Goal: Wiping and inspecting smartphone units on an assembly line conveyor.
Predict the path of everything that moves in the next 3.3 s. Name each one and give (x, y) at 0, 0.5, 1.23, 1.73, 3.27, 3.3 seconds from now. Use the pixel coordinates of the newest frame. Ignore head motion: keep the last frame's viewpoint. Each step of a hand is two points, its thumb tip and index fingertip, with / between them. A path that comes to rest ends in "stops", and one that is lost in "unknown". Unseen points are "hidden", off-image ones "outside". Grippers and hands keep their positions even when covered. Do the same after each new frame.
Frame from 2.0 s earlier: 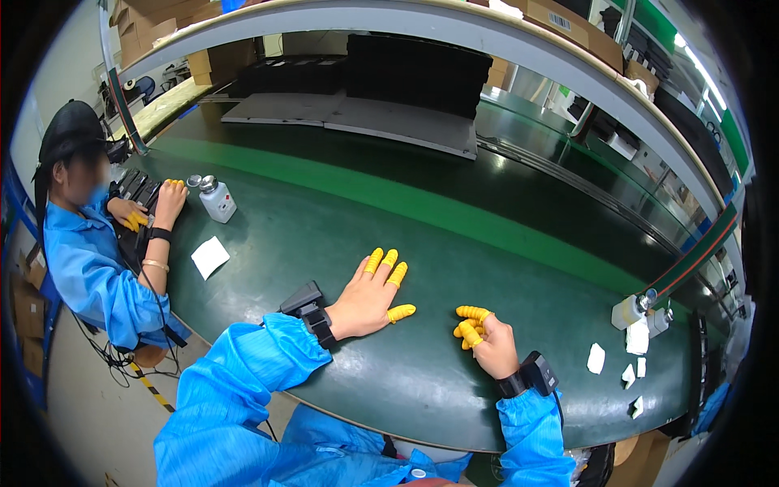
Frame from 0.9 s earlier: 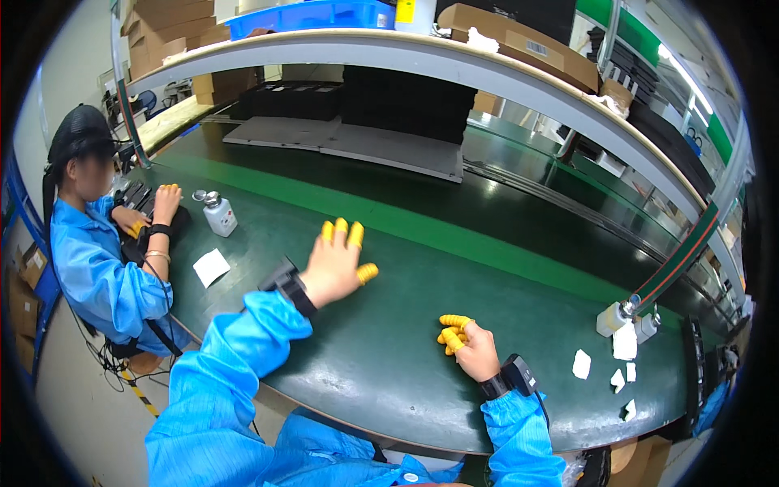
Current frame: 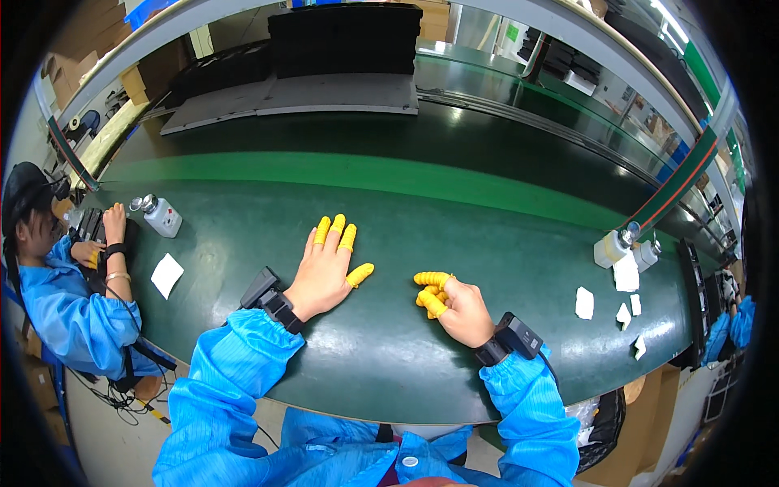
left hand: (364, 268)/(348, 228) (367, 265)/(350, 227) (369, 266)/(350, 229) (361, 262)/(348, 223) (344, 256)/(333, 234) (344, 256)/(333, 234)
right hand: (423, 294)/(419, 280) (425, 294)/(421, 279) (426, 293)/(422, 279) (417, 290)/(415, 277) (408, 289)/(407, 273) (408, 289)/(407, 273)

